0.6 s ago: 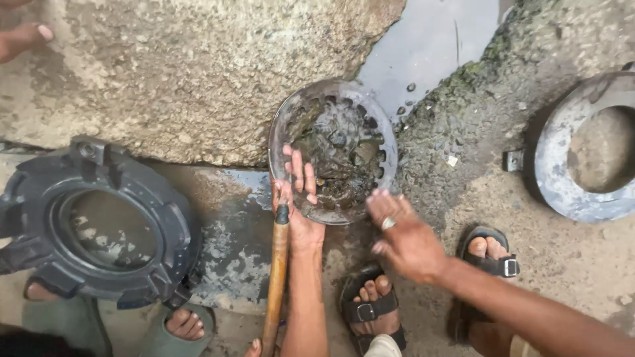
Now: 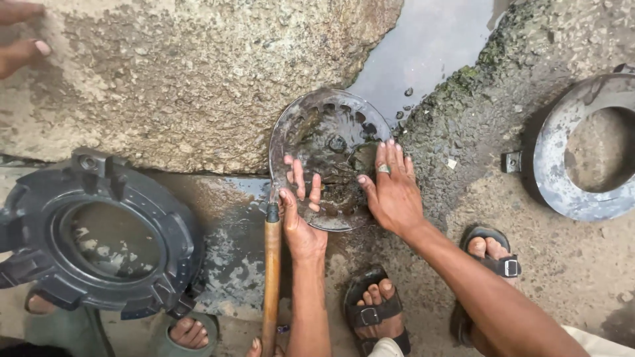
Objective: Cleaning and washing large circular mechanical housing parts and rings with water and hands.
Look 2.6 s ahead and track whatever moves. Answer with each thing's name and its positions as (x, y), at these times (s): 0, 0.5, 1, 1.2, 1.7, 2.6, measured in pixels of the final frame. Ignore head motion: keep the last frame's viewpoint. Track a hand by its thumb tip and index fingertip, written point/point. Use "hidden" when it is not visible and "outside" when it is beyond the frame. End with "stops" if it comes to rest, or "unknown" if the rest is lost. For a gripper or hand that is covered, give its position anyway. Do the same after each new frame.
right hand: (363, 178)/(385, 145) (351, 151)/(377, 123) (332, 126)/(361, 96) (304, 130)/(319, 90) (289, 160)/(285, 113) (336, 245)/(314, 212)

